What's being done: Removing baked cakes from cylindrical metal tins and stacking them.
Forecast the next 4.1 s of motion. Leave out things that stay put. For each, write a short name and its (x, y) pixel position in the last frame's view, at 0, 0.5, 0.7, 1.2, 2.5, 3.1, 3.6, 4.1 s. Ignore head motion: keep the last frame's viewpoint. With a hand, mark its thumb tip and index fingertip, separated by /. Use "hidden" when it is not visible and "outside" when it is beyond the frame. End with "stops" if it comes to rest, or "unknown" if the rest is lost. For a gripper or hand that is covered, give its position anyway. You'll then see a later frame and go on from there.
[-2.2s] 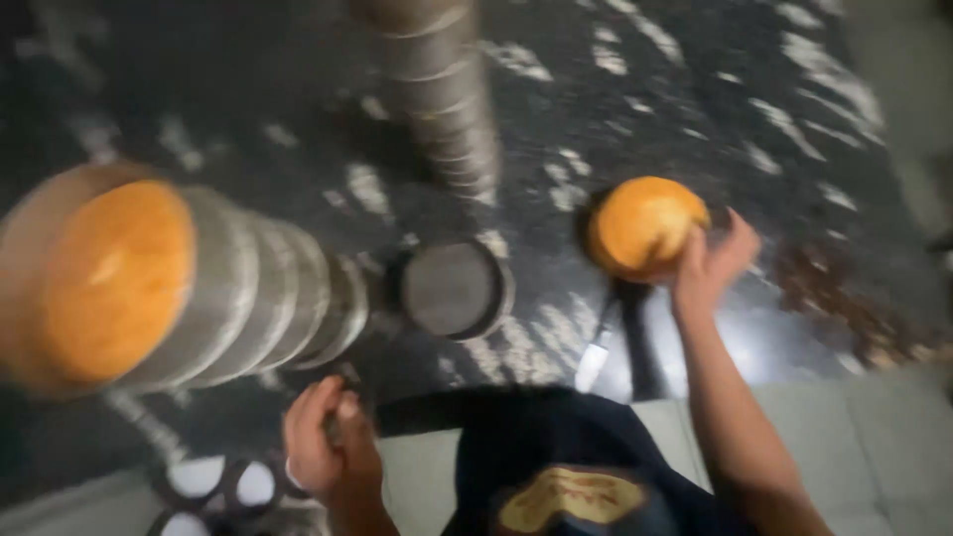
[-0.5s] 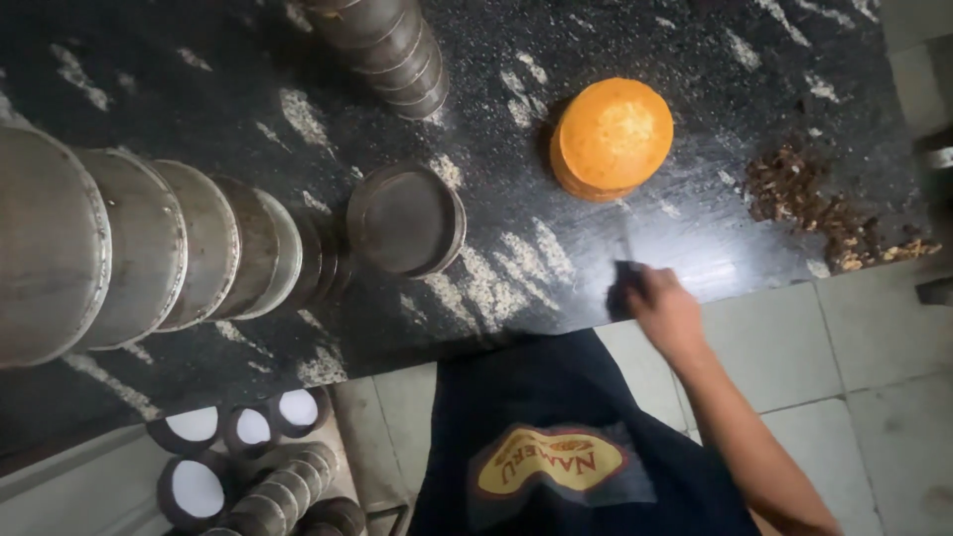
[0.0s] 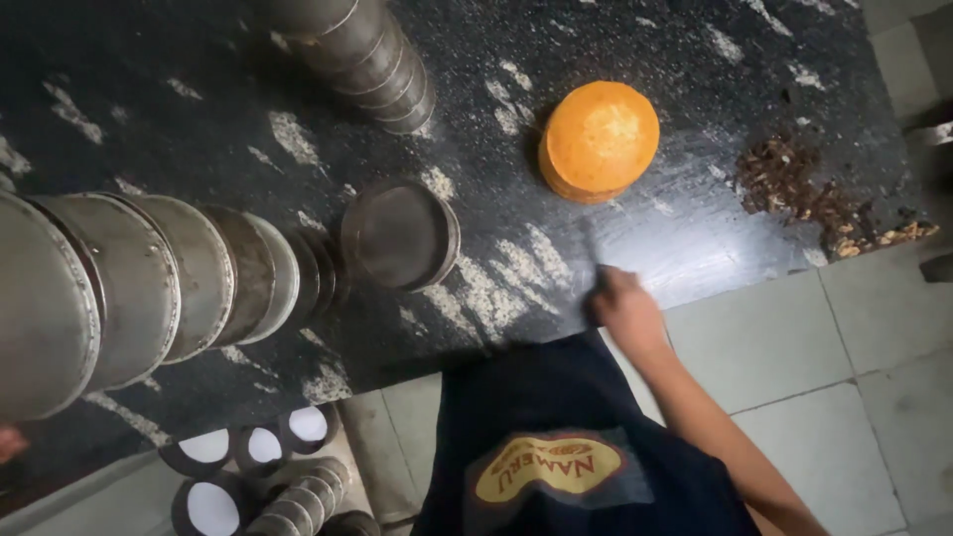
black-handled knife: (594, 265) (758, 264) (764, 282) (713, 242) (588, 286) (515, 333) (540, 318) (567, 342)
round metal cake tin: hidden outside outside (450, 287) (519, 283) (529, 269) (541, 257) (506, 259)
round golden cake: hidden outside outside (458, 291) hidden hidden hidden hidden
right hand: (599, 299)/(604, 275) (745, 263)/(750, 265) (766, 263)/(758, 273) (700, 259)/(705, 250) (576, 268)/(576, 247) (602, 247)/(604, 229) (604, 227)/(611, 215) (566, 224)/(565, 205)

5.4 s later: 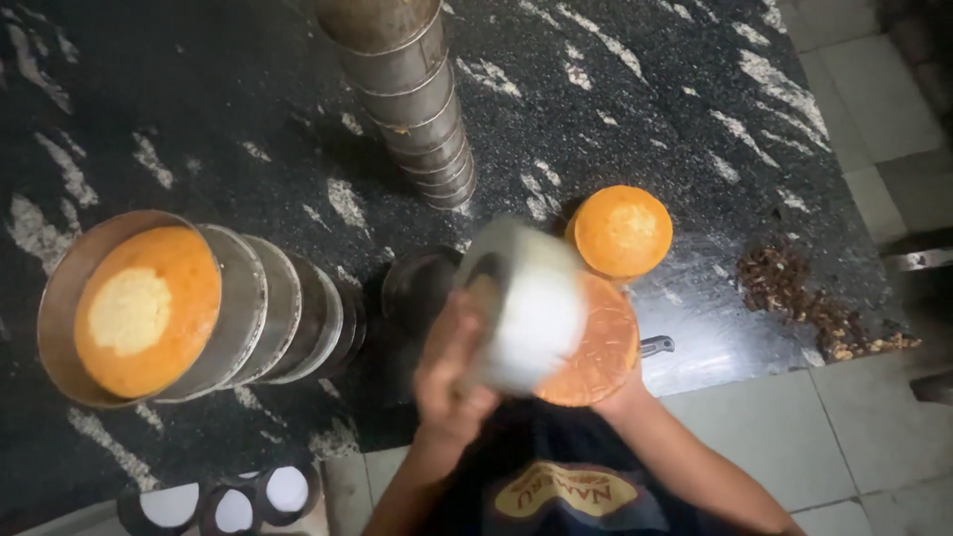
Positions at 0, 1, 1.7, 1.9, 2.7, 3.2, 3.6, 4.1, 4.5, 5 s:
black-handled knife: (649, 347) (649, 347) (611, 377) (632, 376) (617, 350) (652, 337) (626, 324) (586, 327) (597, 321) (604, 315)
round metal cake tin: (521, 305) (456, 271) stops
round golden cake: (593, 342) (638, 223) (652, 221) stops
round metal cake tin: (146, 308) (146, 308) (156, 323) (152, 331) (442, 353) (576, 297) (575, 325) (543, 339) (556, 350) (567, 336)
golden cake with pale center: (144, 310) (144, 310) (152, 319) (151, 328) (446, 358) hidden hidden hidden hidden hidden
left hand: (471, 387)/(463, 324) (321, 384)/(321, 372) (132, 367)/(178, 359) (143, 369)/(160, 341) (417, 370)/(355, 302) (567, 330)/(553, 279) (572, 364)/(556, 306) (551, 376)/(522, 326) (541, 402)/(528, 354) (556, 370)/(530, 309)
right hand: (611, 299)/(563, 283) (660, 202)/(679, 164) (664, 348)/(669, 331) (659, 369)/(664, 330) (641, 374)/(639, 350) (642, 372)/(644, 346) (609, 352)/(610, 326) (579, 348)/(578, 326) (592, 333)/(593, 319) (595, 329)/(599, 313)

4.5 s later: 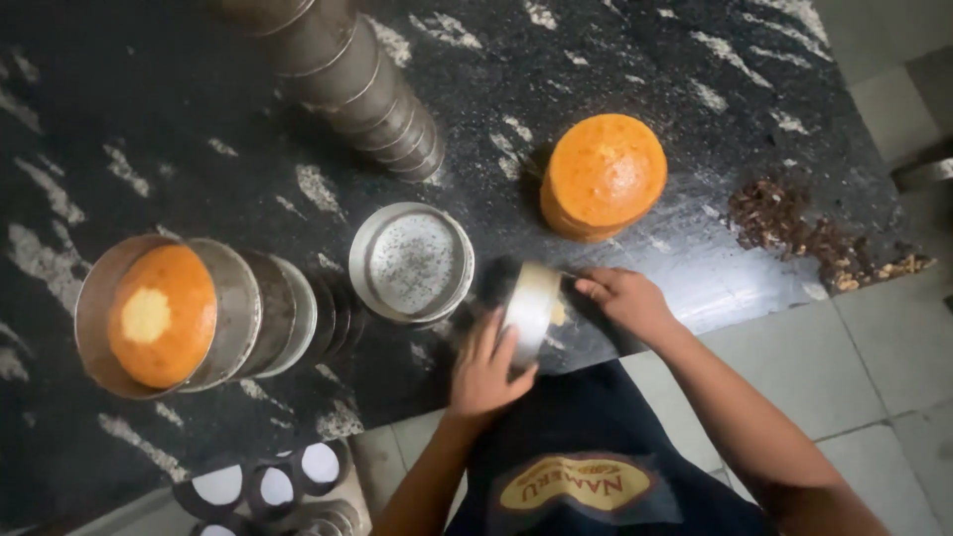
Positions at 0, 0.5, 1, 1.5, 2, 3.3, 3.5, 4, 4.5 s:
black-handled knife: (572, 277) (580, 270) (633, 275) stops
round metal cake tin: (530, 313) (535, 298) (524, 309) (525, 302) (527, 301) (497, 287) (541, 318) (547, 343) (378, 252)
golden cake with pale center: hidden hidden hidden hidden hidden (511, 292) (526, 288) (568, 276) (620, 262)
small pale cake scrap: (558, 313) (555, 317) (551, 320) (548, 323) (550, 328) (726, 221) stops
left hand: (533, 361)/(513, 316) (544, 328)/(508, 271) (521, 351)/(494, 300) (516, 331)/(506, 297) (516, 331)/(508, 295) (445, 312)/(466, 292) (467, 396)/(464, 320) (554, 460)/(540, 374) (314, 300)/(352, 247)
right hand: (580, 285)/(580, 270) (582, 281)/(585, 263) (578, 298)/(582, 292) (558, 310)/(552, 319) (549, 316)/(545, 325) (622, 293)/(615, 267) (620, 313)/(558, 263) (521, 340)/(503, 276) (681, 218)/(620, 204)

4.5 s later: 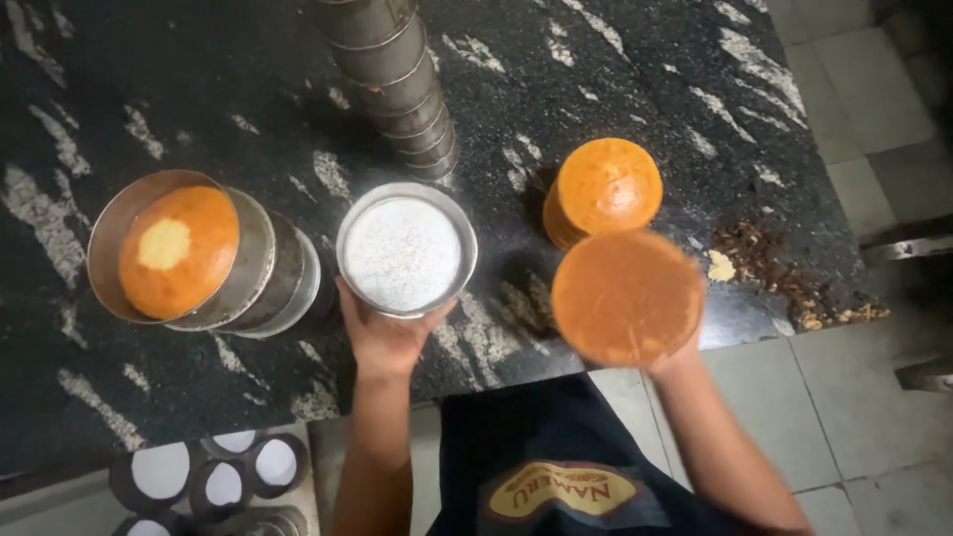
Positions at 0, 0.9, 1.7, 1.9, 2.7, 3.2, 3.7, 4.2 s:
round golden cake: (609, 186) (609, 186) (609, 186) (609, 186) (632, 180) (531, 160) (565, 81) (609, 176)
round metal cake tin: (407, 250) (384, 240) stops
golden cake with pale center: (627, 298) (579, 187) (617, 181) (623, 174) (766, 178) (744, 160) (599, 185) hidden
left hand: (338, 285)/(379, 243) (370, 375)/(369, 356) (555, 188)/(544, 169) (550, 164)/(547, 152) (677, 206)/(641, 123) (536, 177)/(511, 141) (581, 168)/(479, 76) (609, 229)/(590, 156)
right hand: (692, 262)/(636, 243) (581, 169)/(599, 111) (658, 166)/(634, 157) (665, 177)/(645, 166) (778, 185)/(733, 166) (773, 174)/(734, 152) (609, 188)/(616, 168) (648, 181)/(631, 171)

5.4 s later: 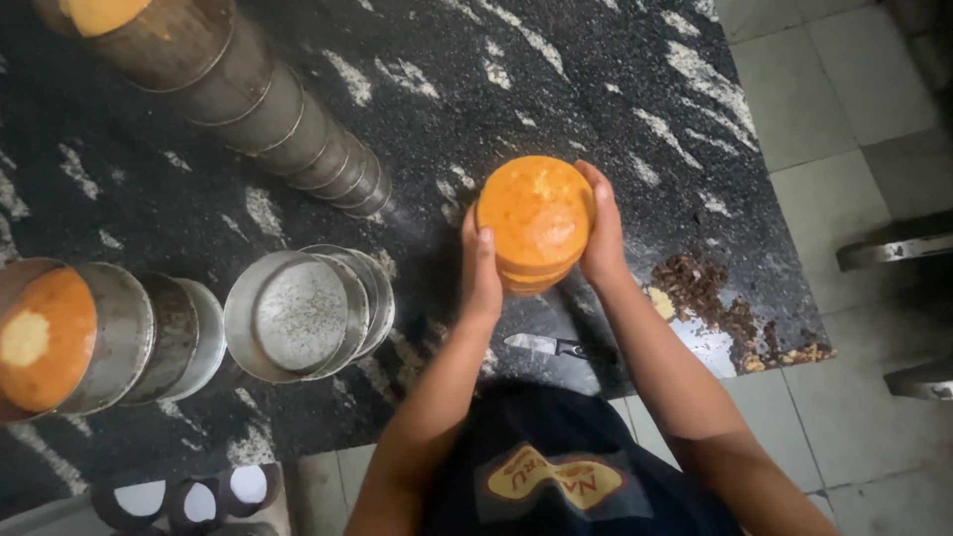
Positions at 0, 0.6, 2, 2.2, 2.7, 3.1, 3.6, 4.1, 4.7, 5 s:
black-handled knife: (554, 345) (554, 345) (550, 340) (554, 329) (548, 347) (634, 320) (609, 304) (596, 337) (602, 328) (609, 315)
left hand: (479, 230)/(481, 201) (471, 222)/(473, 195) (407, 307)/(426, 266) (396, 315)/(438, 276) (484, 299)/(568, 276) (511, 271)/(605, 259) (529, 259)/(622, 254) (543, 248)/(634, 243) (559, 279)/(650, 265) (565, 287)/(647, 271)
right hand: (603, 188)/(581, 166) (591, 220)/(588, 185) (575, 348)/(571, 317) (579, 362)/(580, 332) (564, 365)/(559, 352) (614, 331)/(615, 325) (609, 321)/(610, 318) (595, 354)/(595, 348) (604, 354)/(600, 345) (605, 342)/(603, 329)

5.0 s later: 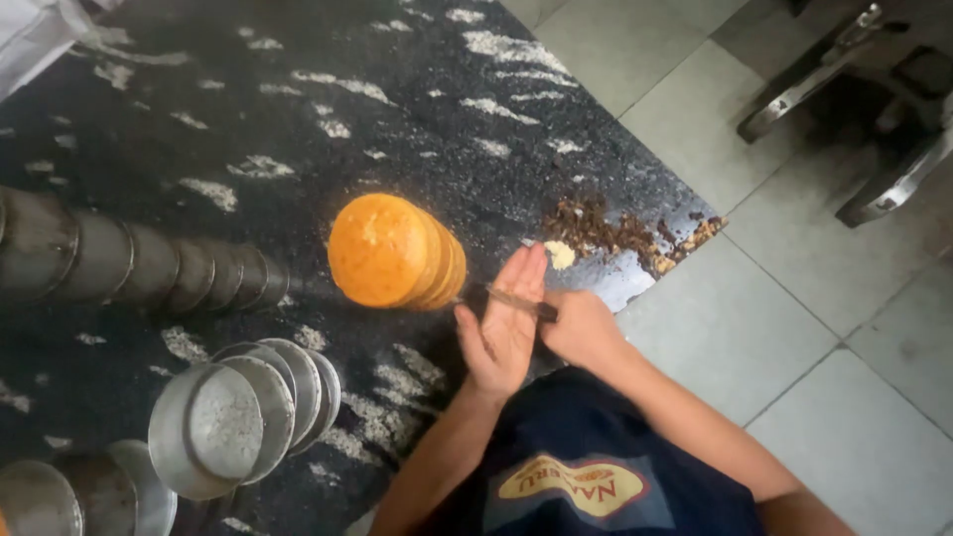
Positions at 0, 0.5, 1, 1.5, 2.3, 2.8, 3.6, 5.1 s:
black-handled knife: (521, 304) (561, 284) (549, 303) (537, 322) (534, 337) (540, 363) (576, 240) (560, 348)
left hand: (450, 309)/(522, 252) (451, 331)/(521, 260) (545, 425)/(568, 297) (405, 347)/(458, 257) (526, 284)/(637, 373) (516, 297)/(637, 424) (531, 318)/(637, 463) (485, 255)/(561, 235)
right hand: (544, 325)/(538, 313) (560, 302)/(557, 293) (543, 340)/(532, 327) (555, 338)/(553, 325) (561, 307)/(563, 294) (564, 333)/(562, 316) (574, 263)/(575, 256) (576, 344)/(575, 336)

